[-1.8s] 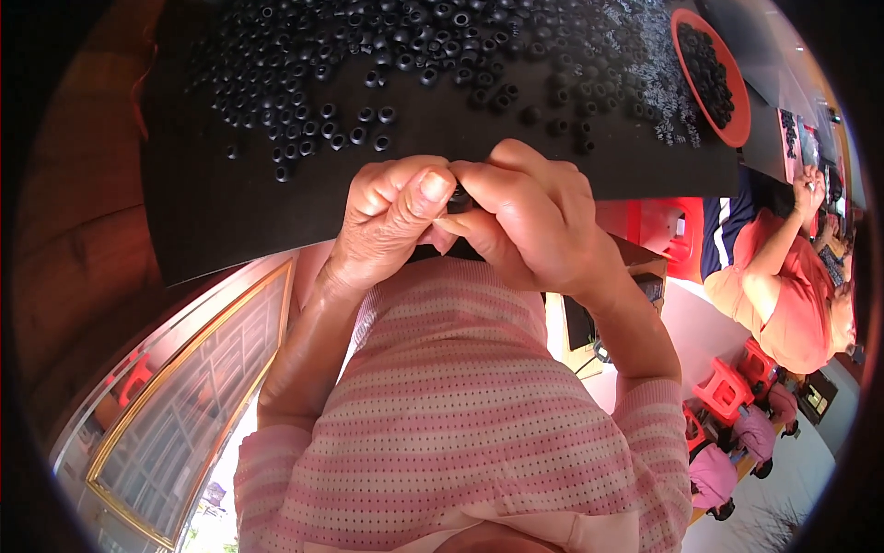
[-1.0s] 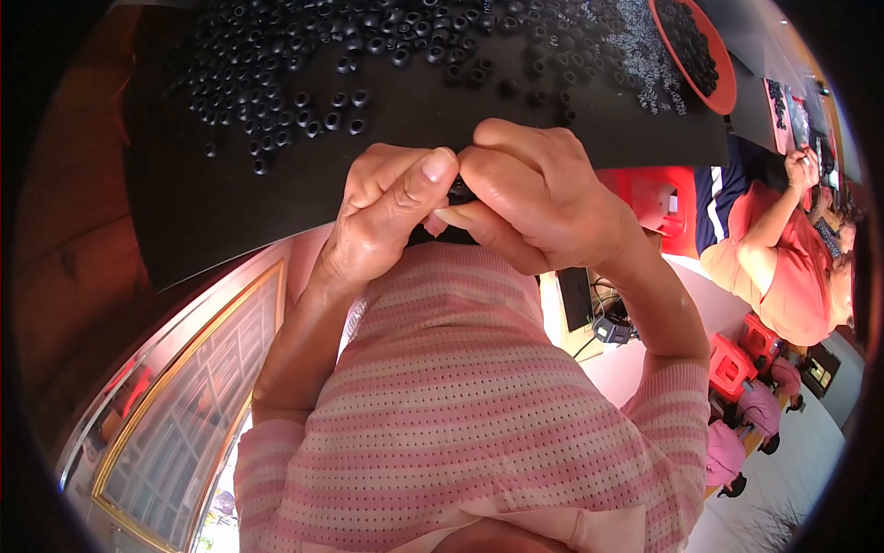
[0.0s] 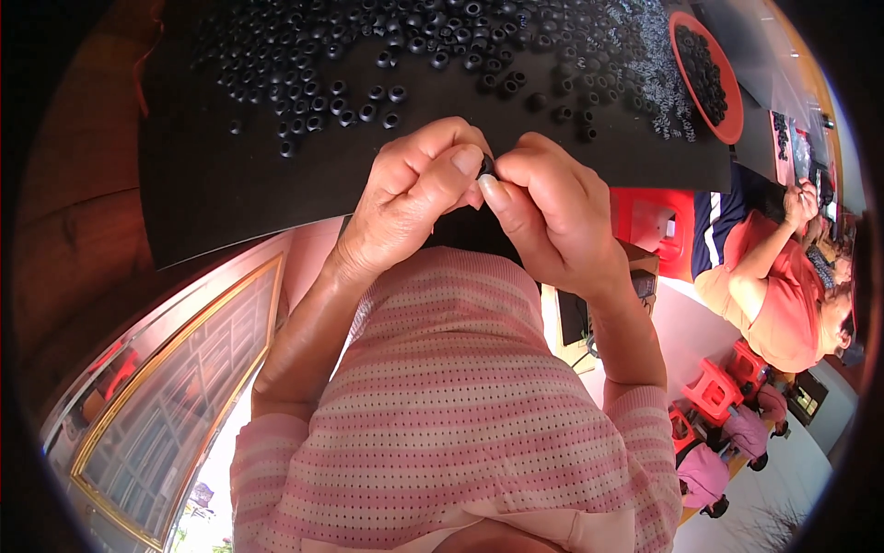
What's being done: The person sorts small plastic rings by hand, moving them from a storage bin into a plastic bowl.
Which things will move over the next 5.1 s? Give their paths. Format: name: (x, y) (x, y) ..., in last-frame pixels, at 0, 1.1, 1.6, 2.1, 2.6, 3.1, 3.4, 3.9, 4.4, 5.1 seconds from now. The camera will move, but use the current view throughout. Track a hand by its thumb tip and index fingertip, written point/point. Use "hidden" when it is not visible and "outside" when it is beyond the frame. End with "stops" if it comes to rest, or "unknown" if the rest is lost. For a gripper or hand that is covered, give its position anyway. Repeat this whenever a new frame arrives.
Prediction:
black plastic ring bead: (486, 167) (485, 169) (496, 206) (498, 198) (545, 156) hidden hidden hidden hidden hidden
black plastic ring bead: hidden hidden hidden hidden hidden hidden hidden (524, 79) (526, 87) (528, 114)
left hand: (472, 149)/(485, 171) (476, 141)/(479, 182) (488, 167)/(476, 211) (493, 174)/(476, 203) (484, 148)/(470, 206) (486, 158)/(460, 212) (517, 187)/(476, 216) (510, 192)/(479, 218) (509, 176)/(480, 213) (500, 140)/(510, 130)
right hand: (480, 188)/(501, 177) (484, 190)/(500, 155) (485, 215)/(503, 185) (479, 206)/(511, 178) (536, 159)/(565, 160) (737, 111)/(735, 107) (558, 87)/(553, 75) (533, 90)/(524, 65) (542, 104)/(531, 77) (523, 127)/(533, 96)

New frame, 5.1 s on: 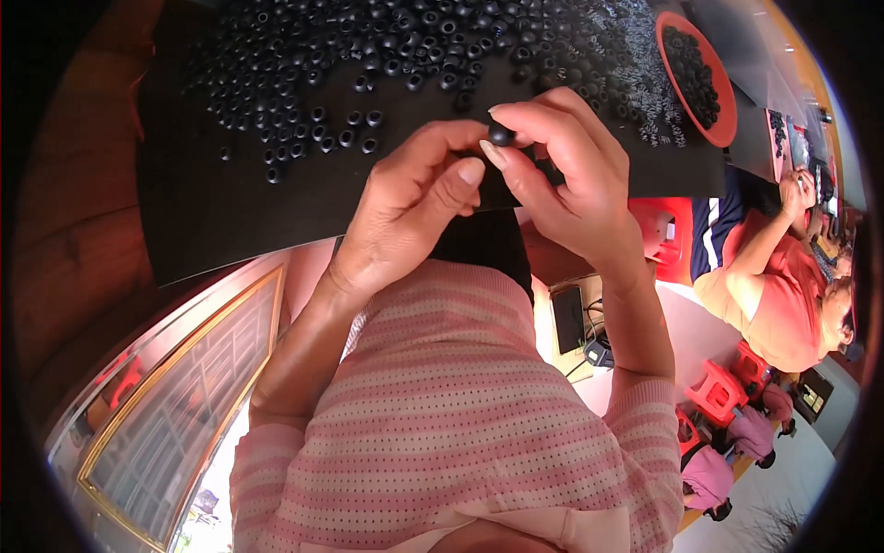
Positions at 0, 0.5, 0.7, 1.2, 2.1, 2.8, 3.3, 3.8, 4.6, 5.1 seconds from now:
black plastic ring bead: (501, 133) (455, 165) (432, 161) (453, 169) (449, 181) (455, 182) (458, 183) (459, 177) stops
left hand: (474, 162)/(487, 149) (433, 164)/(468, 154) (409, 148)/(455, 154) (441, 172)/(469, 156) (439, 171)/(462, 192) (447, 170)/(464, 191) (450, 174)/(465, 191) (451, 169)/(467, 186) stops
right hand: (499, 146)/(505, 115) (498, 187)/(479, 150) (481, 206)/(454, 165) (513, 81)/(494, 57) (545, 145)/(546, 125) (569, 73)/(571, 63) (580, 66)/(574, 58) (587, 67)/(573, 54) (584, 59)/(575, 48) (603, 93)/(600, 67)

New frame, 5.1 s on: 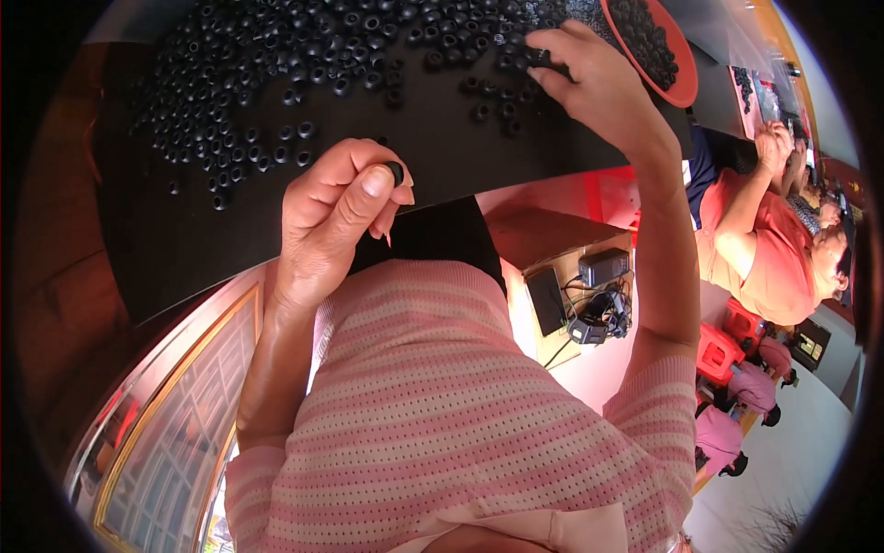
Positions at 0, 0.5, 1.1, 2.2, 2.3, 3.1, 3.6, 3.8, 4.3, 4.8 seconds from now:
right hand: (545, 66)/(540, 40) (553, 64)/(547, 44) (538, 36)/(522, 18) (570, 40)/(548, 22) (572, 41)/(554, 26) (574, 41)/(567, 35) (567, 39)/(557, 33) (586, 36)/(577, 30) stops

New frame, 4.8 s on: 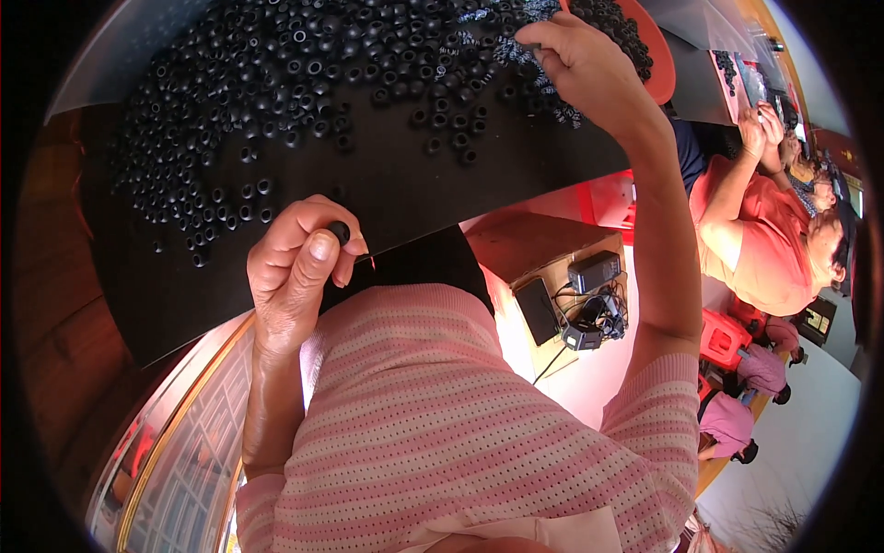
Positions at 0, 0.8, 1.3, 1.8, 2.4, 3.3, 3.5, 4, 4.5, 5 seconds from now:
right hand: (545, 45)/(533, 35) (554, 61)/(542, 47) (556, 54)/(550, 45) (550, 51)/(542, 43) (564, 78)/(562, 72) (595, 66)/(582, 56) (590, 74)/(579, 64) (584, 73)/(582, 72) (592, 56)/(593, 53) (569, 63)/(576, 62)

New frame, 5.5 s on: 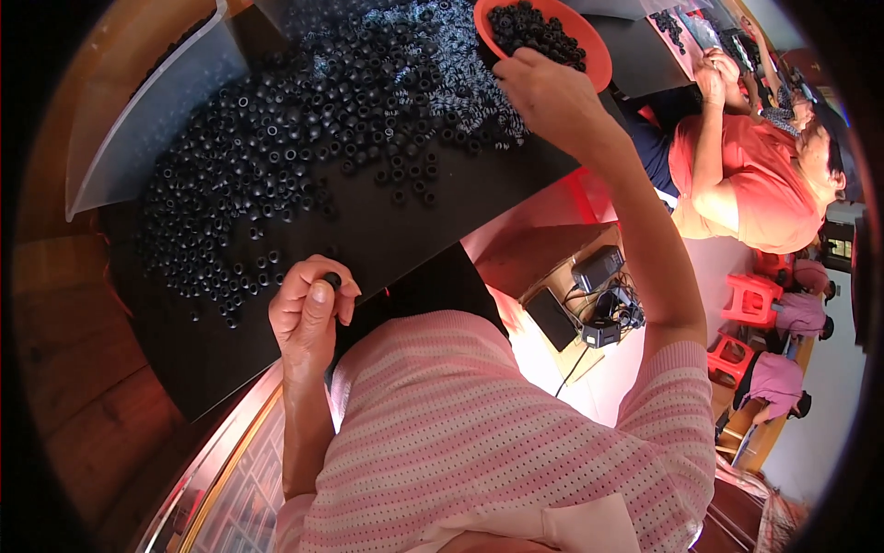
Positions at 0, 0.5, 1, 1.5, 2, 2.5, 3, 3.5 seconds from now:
black plastic ring bead: (330, 281) (332, 283) (333, 284) (319, 276) (316, 273) (311, 276) (306, 280) (338, 279)
small metal spring: hidden hidden hidden (380, 178) (307, 263) hidden hidden hidden
left hand: (316, 282)/(342, 279) (318, 284)/(343, 281) (319, 285)/(347, 282) (299, 276)/(334, 271) (289, 270)/(328, 260) (278, 273)/(317, 260) (280, 280)/(322, 281) (320, 273)/(349, 284)
right hand: (518, 83)/(513, 77) (526, 85)/(517, 75) (508, 97)/(506, 91) (392, 181)/(389, 170) (314, 258)/(316, 260) (327, 280)/(289, 270) (434, 193)/(422, 183) (356, 166)/(341, 164)

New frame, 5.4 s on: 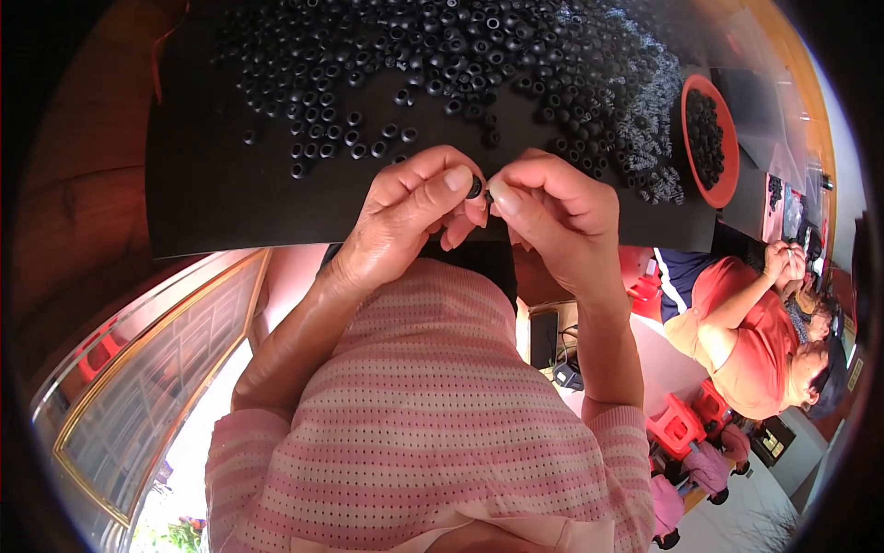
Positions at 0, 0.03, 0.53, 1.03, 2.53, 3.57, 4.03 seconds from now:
black plastic ring bead: (472, 187) (473, 186) (474, 185) (481, 192) (488, 213) (487, 207) (492, 204)
small black plastic insert: (490, 196) (489, 197) (487, 185) (493, 192) (494, 224) (493, 220) (497, 214)
left hand: (455, 163)/(480, 188) (455, 164)/(480, 188) (457, 163)/(478, 189) (467, 170)/(483, 200) (485, 197)/(487, 226) (480, 190)/(478, 227) (481, 187)/(486, 220)
right hand: (500, 196)/(497, 194) (498, 195)/(496, 195) (495, 195)/(490, 176) (489, 205)/(498, 188) (484, 236)/(503, 219) (485, 230)/(501, 221) (492, 219)/(507, 209)

